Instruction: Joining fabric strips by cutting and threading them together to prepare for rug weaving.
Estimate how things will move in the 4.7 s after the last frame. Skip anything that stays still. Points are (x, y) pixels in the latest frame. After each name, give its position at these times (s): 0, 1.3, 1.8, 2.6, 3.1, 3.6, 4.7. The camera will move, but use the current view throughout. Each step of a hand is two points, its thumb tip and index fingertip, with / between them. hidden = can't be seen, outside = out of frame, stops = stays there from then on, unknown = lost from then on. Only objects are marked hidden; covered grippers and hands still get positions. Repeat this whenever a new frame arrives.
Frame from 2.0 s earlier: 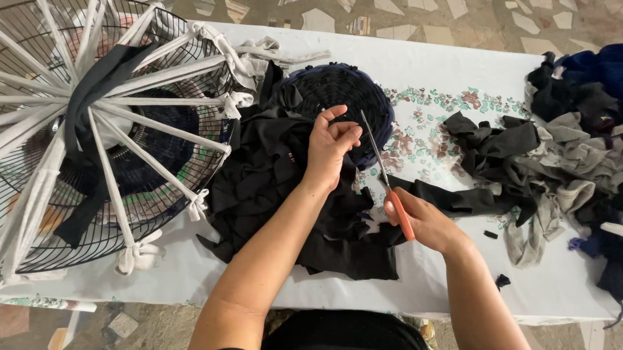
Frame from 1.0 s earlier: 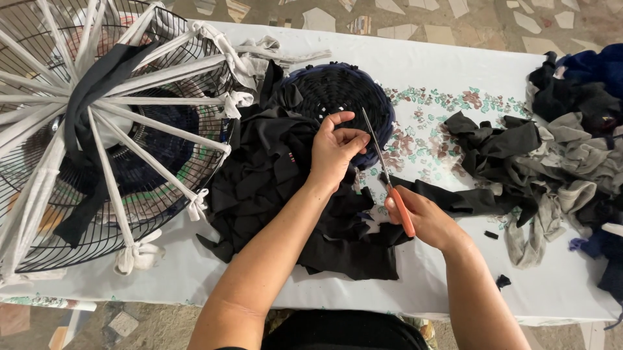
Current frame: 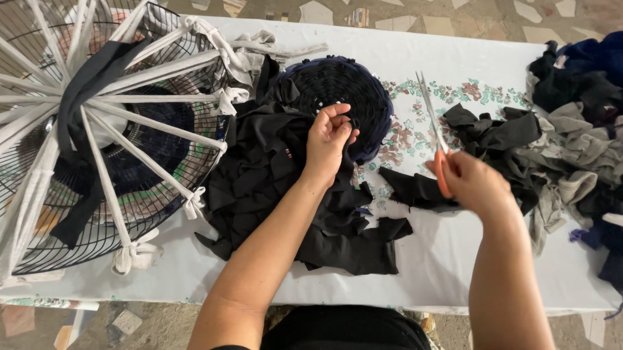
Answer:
long black fabric strip: (421, 191) (381, 149) (380, 179) (366, 181) (361, 185) stops
black fabric strip with ragged end: (346, 141) (327, 157) hidden hidden hidden hidden hidden
left hand: (349, 123)/(349, 108) (321, 106)/(324, 105) (368, 132)/(373, 134) (372, 141)/(371, 137) (376, 146)/(373, 143) (375, 143)/(370, 138) (382, 155)/(375, 154)
right hand: (429, 164)/(438, 175) (394, 175)/(395, 175) (384, 160)/(387, 127) (399, 140)/(392, 140) (385, 157)/(390, 154) (399, 140)/(402, 143) (389, 150)/(395, 147)

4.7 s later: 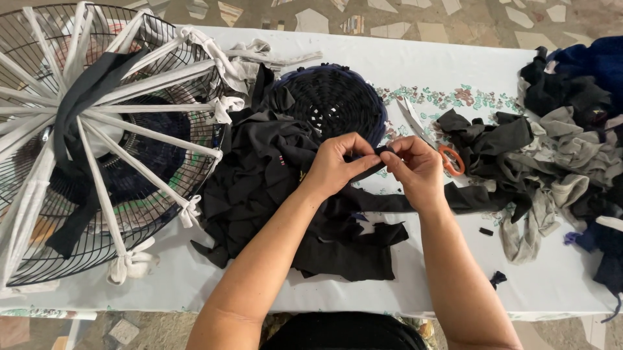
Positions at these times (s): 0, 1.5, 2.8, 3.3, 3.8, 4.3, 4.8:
orange-handled scissors: (425, 137) (437, 147) (403, 178) (406, 178) (392, 177) stops
long black fabric strip: (358, 194) (377, 191) stops
left hand: (378, 160)/(371, 159) (363, 140)/(364, 138) (370, 143)/(371, 142) (368, 142)/(370, 141) (359, 130)/(358, 127) (360, 130)/(356, 127) (370, 141)/(367, 142)
right hand: (385, 155)/(391, 152) (435, 171)/(435, 170) (417, 205)/(420, 214) (414, 202)/(425, 218) (396, 201)/(397, 210) stops

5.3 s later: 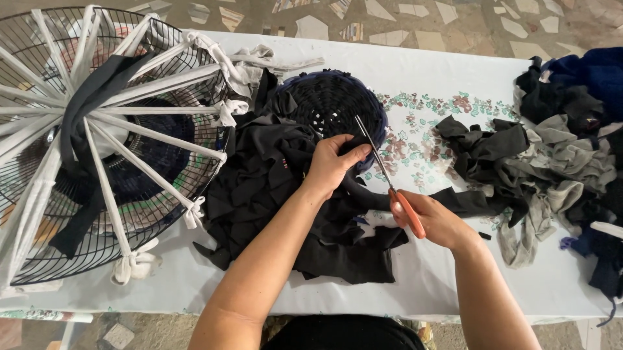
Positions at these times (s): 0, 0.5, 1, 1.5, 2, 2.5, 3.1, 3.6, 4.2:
orange-handled scissors: (386, 179) (387, 180) (424, 143) stops
long black fabric strip: (370, 198) (371, 198) (378, 201) (377, 205) (374, 203) (375, 204) (375, 203) (404, 178) (390, 193)
left hand: (368, 148)/(368, 147) (367, 147)/(366, 148) (363, 144)/(365, 141) (367, 147)/(370, 140) (361, 145)/(362, 143) (369, 151)/(367, 152) (365, 147)/(364, 150) (328, 125)/(352, 127) (343, 133)/(364, 132)
right hand: (393, 202)/(400, 217) (391, 203)/(396, 218) (423, 167)/(449, 157) (380, 149)/(381, 146) (373, 160)/(375, 154) (375, 165)/(378, 160) (374, 164)/(378, 158) (477, 138)/(471, 140) (372, 161)/(372, 161)

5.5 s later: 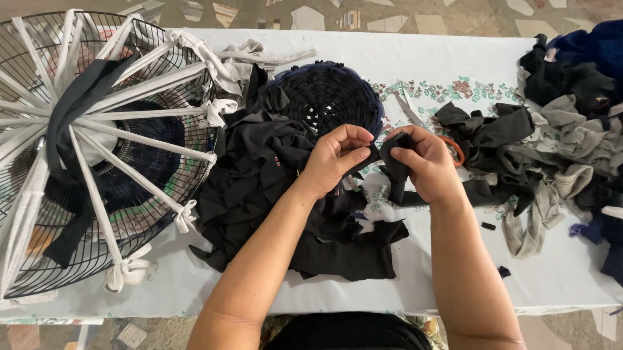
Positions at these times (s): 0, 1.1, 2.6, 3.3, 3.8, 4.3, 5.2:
long black fabric strip: (397, 175) (388, 175) (388, 187) (388, 189) (392, 189) (385, 190) (392, 192)
left hand: (368, 151)/(369, 139) (367, 151)/(358, 148) (367, 153)/(363, 148) (368, 156)/(364, 148) (359, 143)/(354, 141) (365, 144)/(357, 151) (336, 121)/(350, 131)
right hand: (396, 150)/(391, 137) (387, 154)/(383, 149) (376, 154)/(379, 148) (379, 154)/(381, 151) (383, 151)/(385, 152) (380, 151)/(384, 151) (377, 157)/(380, 155)

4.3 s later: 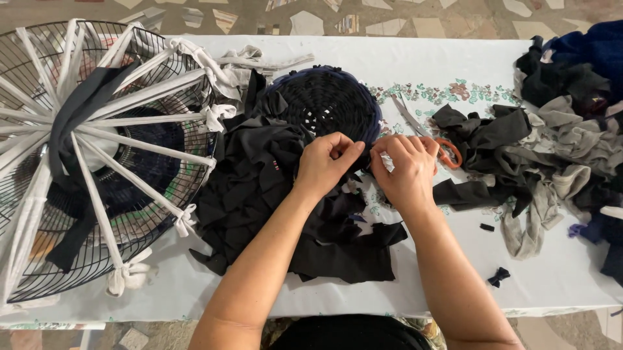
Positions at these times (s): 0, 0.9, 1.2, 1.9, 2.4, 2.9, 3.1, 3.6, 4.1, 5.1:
long black fabric strip: (382, 191) (389, 193) (390, 194) (389, 191) (377, 181) (379, 182) (379, 183) (401, 135) (385, 150) (387, 168)
black fabric strip with ragged end: (358, 161) (349, 157) (353, 161) (343, 158) (342, 175) (342, 178) (342, 178) (341, 146) (336, 159) (348, 158)
left hand: (362, 145)/(353, 152) (332, 123)/(347, 134) (354, 140)/(351, 156) (330, 124)/(334, 129) (340, 127)/(360, 139) (356, 149)/(354, 156) (359, 157)/(354, 156) (311, 117)/(309, 122) (342, 143)/(335, 150) (360, 151)/(350, 154)
right hand: (376, 152)/(380, 153) (374, 158)/(377, 156) (376, 155)/(380, 154) (376, 159)/(379, 157) (369, 152)/(370, 152) (373, 150)/(376, 150) (371, 148)/(372, 152) (407, 136)/(401, 144) (396, 150)/(400, 160) (407, 133)/(409, 147)

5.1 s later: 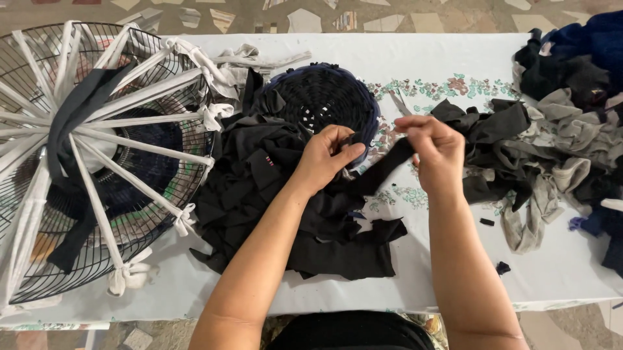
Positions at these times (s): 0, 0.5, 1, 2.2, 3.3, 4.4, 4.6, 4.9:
long black fabric strip: (387, 165) (382, 180) (384, 179) (376, 184) (374, 168) (375, 160) (388, 144) (399, 139)
black fabric strip with ragged end: (349, 156) (351, 157) (356, 160) (352, 161) (356, 165) (357, 170) (357, 169) (368, 166)
left hand: (359, 149)/(350, 151) (351, 141)/(360, 142) (358, 151)/(366, 141) (364, 151)/(362, 150) (367, 145)/(365, 143) (361, 154)/(361, 157) (361, 157)/(357, 159) (365, 164)/(363, 135)
right hand: (407, 129)/(409, 144) (377, 144)/(378, 141) (377, 146)/(379, 145) (371, 147)/(373, 148) (393, 135)/(390, 136) (377, 147)/(377, 159) (405, 130)/(399, 146) (425, 119)/(415, 139)

